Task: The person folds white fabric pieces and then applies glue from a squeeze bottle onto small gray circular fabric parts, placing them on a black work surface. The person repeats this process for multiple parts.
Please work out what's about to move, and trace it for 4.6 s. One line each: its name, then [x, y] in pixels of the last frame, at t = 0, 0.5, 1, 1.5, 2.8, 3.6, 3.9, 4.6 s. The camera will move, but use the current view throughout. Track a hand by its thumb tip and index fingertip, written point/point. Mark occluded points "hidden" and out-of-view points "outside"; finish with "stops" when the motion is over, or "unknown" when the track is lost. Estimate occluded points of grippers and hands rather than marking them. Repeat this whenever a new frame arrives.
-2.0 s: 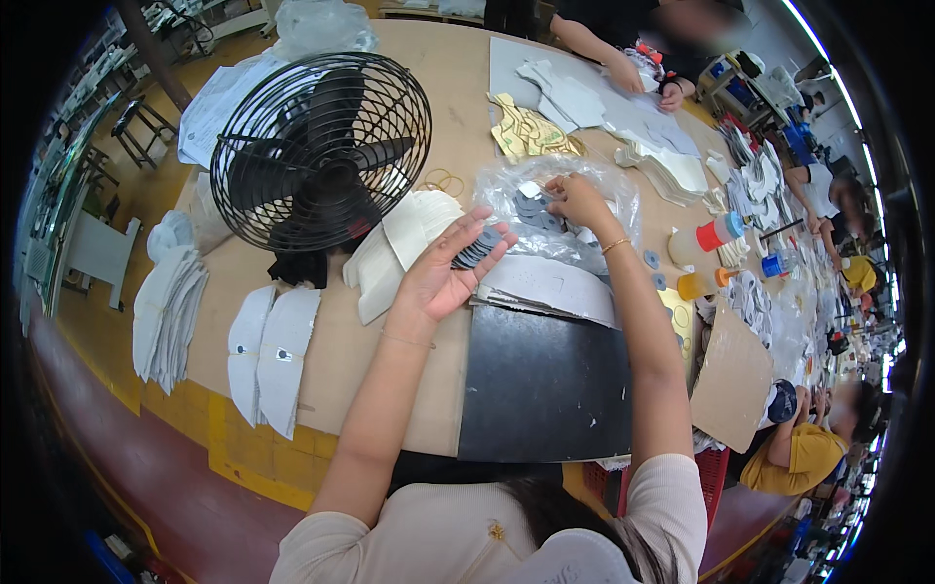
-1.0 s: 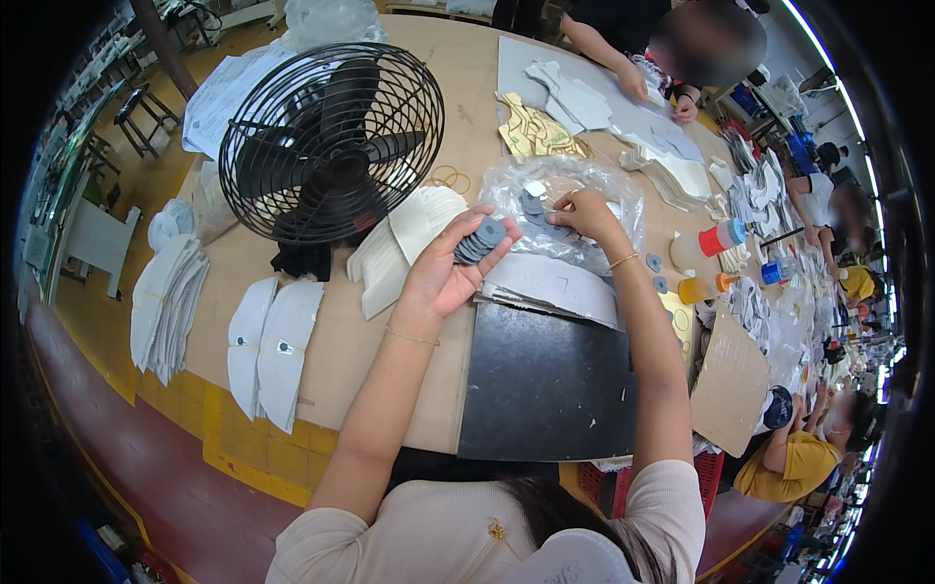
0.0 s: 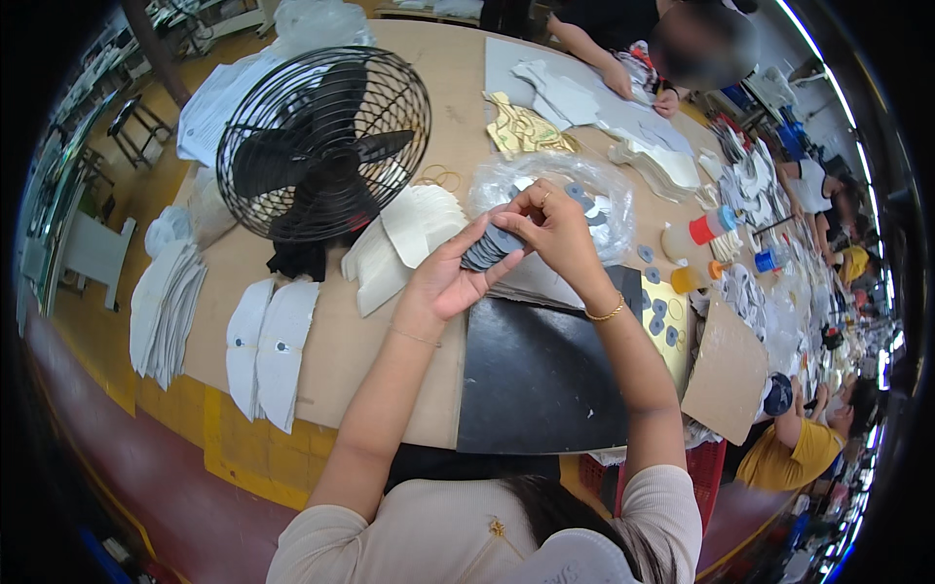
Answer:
glue squeeze bottle with red tape: [697, 232] [697, 232] [694, 222] [791, 286] [718, 380] [730, 365] [724, 377] [717, 387]
stack of gray fabric pieces: [488, 250] [511, 276] [497, 383] [530, 426] [473, 449] [578, 386] [579, 394] [529, 417]
gray round fabric piece: [504, 237] [526, 269] [506, 379] [541, 420] [481, 443] [582, 381] [586, 390] [543, 414]
left hand: [477, 218]/[506, 213] [512, 260]/[528, 249] [503, 382]/[511, 357] [537, 426]/[546, 404] [478, 448]/[482, 427] [586, 388]/[587, 373] [587, 396]/[587, 381] [538, 416]/[535, 402]
right hand: [502, 219]/[512, 214] [625, 251]/[631, 242] [692, 209]/[692, 196] [764, 283]/[766, 264] [679, 388]/[699, 360] [716, 376]/[717, 336] [698, 381]/[721, 345] [726, 421]/[708, 356]

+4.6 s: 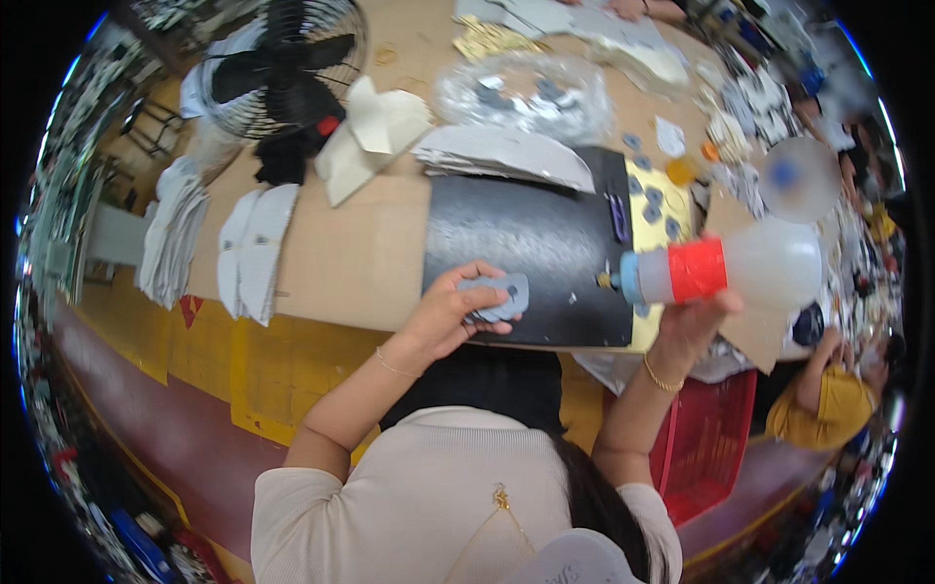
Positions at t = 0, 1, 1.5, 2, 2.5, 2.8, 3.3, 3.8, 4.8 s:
glue squeeze bottle with red tape: [719, 267] [713, 250] [716, 254] [698, 250] [732, 245] [719, 228] [725, 291] [691, 314] [638, 245]
stack of gray fabric pieces: [492, 296] [526, 249] [527, 251] [542, 262] [536, 259] [529, 260] [525, 249] stops
gray round fabric piece: [508, 293] [555, 247] [557, 249] [568, 263] [564, 259] [558, 259] [556, 246] [564, 245] [567, 256]
left hand: [502, 294]/[501, 281] [550, 250]/[546, 240] [551, 252]/[547, 242] [567, 264]/[561, 253] [552, 254]/[549, 245] [546, 254]/[541, 243] [544, 243]/[539, 236] [555, 246]/[548, 238] [554, 246]/[559, 239]
right hand: [731, 301]/[704, 231] [739, 278]/[704, 205] [716, 287]/[713, 208] [678, 295]/[681, 196] [768, 252]/[721, 211] [752, 237]/[714, 201] [750, 354]/[724, 245] [656, 393]/[686, 261] [653, 271]/[604, 227]

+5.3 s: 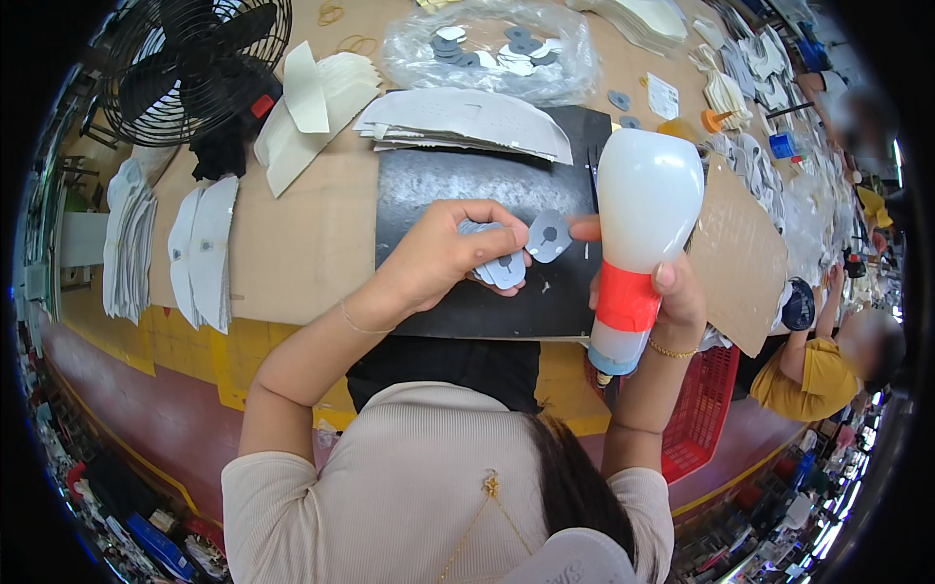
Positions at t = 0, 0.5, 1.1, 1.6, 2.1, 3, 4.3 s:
glue squeeze bottle with red tape: [638, 245] [725, 229] [711, 244] [730, 288] [757, 310] [781, 368] [760, 334]
stack of gray fabric pieces: [495, 258] [502, 282] [509, 292] [508, 293] [508, 294] [592, 121] [584, 204]
gray round fabric piece: [548, 235] [557, 272] [563, 286] [565, 284] [567, 283] [632, 125] [634, 206]
left hand: [523, 233]/[523, 241] [532, 267]/[530, 272] [541, 283]/[535, 288] [541, 278]/[534, 287] [541, 278]/[536, 288] [620, 114]/[611, 120] [613, 218]/[617, 201]
right hand: [671, 267]/[602, 200] [741, 279]/[706, 177] [651, 290]/[679, 188] [738, 328]/[716, 229] [741, 335]/[754, 242] [782, 397]/[800, 339] [759, 379]/[760, 279]

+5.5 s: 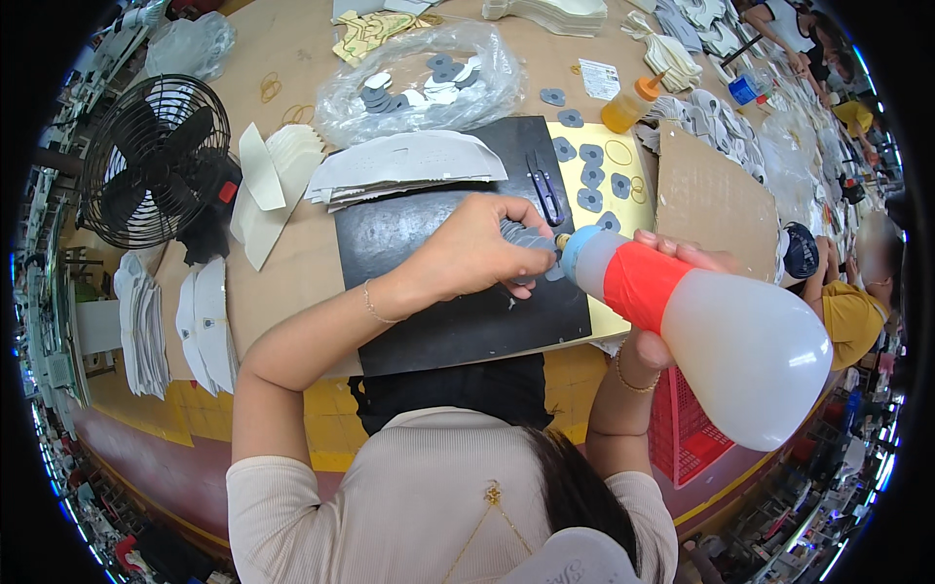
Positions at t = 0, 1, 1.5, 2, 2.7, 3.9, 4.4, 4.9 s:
glue squeeze bottle with red tape: [690, 321] [709, 348] [693, 341] [718, 372] [726, 375] [699, 351] [691, 371] [704, 374]
stack of gray fabric pieces: [523, 245] [517, 235] [527, 240] [586, 225] [565, 201] [545, 269] [532, 250] [532, 250]
gray round fabric piece: [552, 260] [563, 230] [575, 235] [598, 225] [586, 237] stops
gray round fabric piece: hidden hidden hidden hidden [581, 219] [572, 294] [577, 264] [581, 256]
left hand: [550, 260]/[544, 251] [550, 232]/[543, 225] [562, 243]/[551, 239] [603, 223]/[598, 221] [590, 207]/[588, 202] [575, 291]/[568, 270] [567, 258]/[559, 247] [567, 257]/[555, 250]
right hand: [621, 365]/[683, 238] [672, 411]/[707, 284] [633, 387]/[689, 277] [693, 422]/[717, 319] [705, 423]/[731, 326] [646, 390]/[708, 288] [623, 416]/[700, 316] [665, 429]/[713, 317]

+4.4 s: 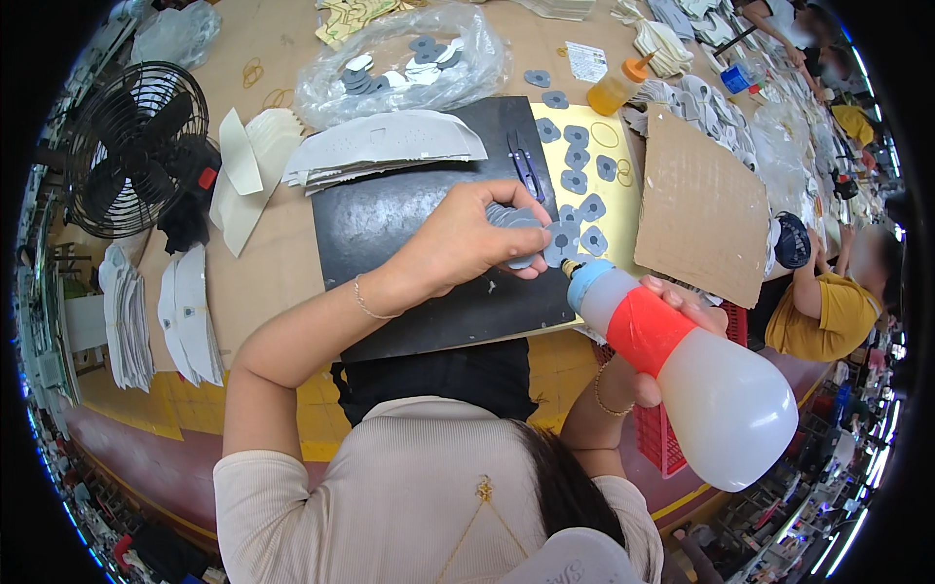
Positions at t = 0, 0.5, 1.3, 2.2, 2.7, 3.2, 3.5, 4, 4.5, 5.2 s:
glue squeeze bottle with red tape: [681, 358] [694, 362] [694, 354] [714, 345] [693, 335] [690, 342] [697, 338] [679, 348] [679, 345] [713, 379]
stack of gray fabric pieces: [513, 229] [513, 230] [543, 144] [496, 223] [506, 243] [513, 246] [509, 247] [499, 237] [512, 242] hidden
gray round fabric piece: [560, 244] [564, 235] [563, 139] stops
gray round fabric piece: hidden hidden hidden [532, 230] [546, 255] [546, 262] [550, 259] [551, 238] [568, 239] [591, 247]
left hand: [549, 238]/[542, 227] [549, 237]/[537, 231] [566, 139]/[560, 142] [527, 234]/[538, 206] [542, 261]/[531, 246] [544, 262]/[542, 253] [544, 261]/[539, 251] [538, 243]/[529, 236] [551, 246]/[544, 244] [589, 234]/[583, 231]
right hand: [608, 404]/[689, 300] [653, 419]/[704, 302] [668, 392]/[686, 295] [697, 400]/[717, 279] [660, 387]/[701, 267] [644, 413]/[699, 276] [654, 386]/[710, 275] [631, 397]/[674, 286] [626, 398]/[684, 285] [695, 419]/[715, 333]

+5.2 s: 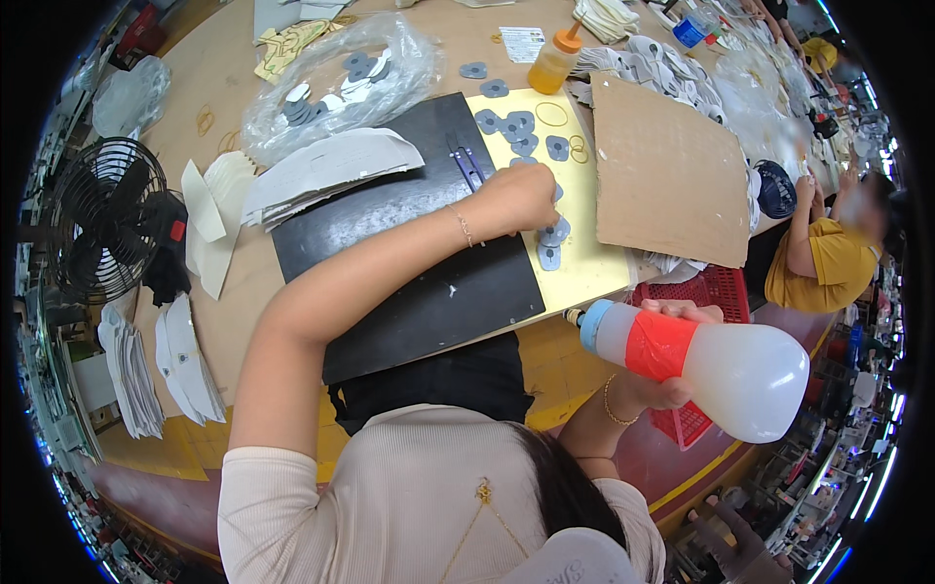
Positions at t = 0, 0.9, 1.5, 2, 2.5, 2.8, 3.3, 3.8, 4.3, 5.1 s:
glue squeeze bottle with red tape: [692, 358] [671, 337] [691, 337] [657, 346] [646, 332] [640, 342] [640, 361] [644, 364] [659, 363] [691, 359]
stack of gray fabric pieces: hidden [424, 239] [431, 235] [434, 239] [434, 247] [444, 257] [434, 251] [441, 251] [465, 241] [498, 187]
gray round fabric piece: hidden [447, 240] [460, 236] [466, 242] [470, 250] [479, 263] [479, 247] [487, 242] [514, 234] [548, 194]
left hand: [548, 220]/[542, 218] [447, 232]/[457, 216] [451, 239]/[455, 212] [466, 246]/[461, 223] [470, 252]/[467, 234] [480, 263]/[479, 248] [467, 249]/[463, 239] [476, 244]/[471, 240] [498, 233]/[492, 235] [521, 162]/[524, 167]
right hand: [674, 405]/[691, 306] [639, 380]/[650, 277] [658, 376]/[685, 269] [616, 420]/[669, 273] [576, 383]/[664, 261] [570, 407]/[648, 271] [574, 422]/[642, 290] [572, 418]/[650, 289] [620, 418]/[659, 295] [669, 410]/[686, 300]

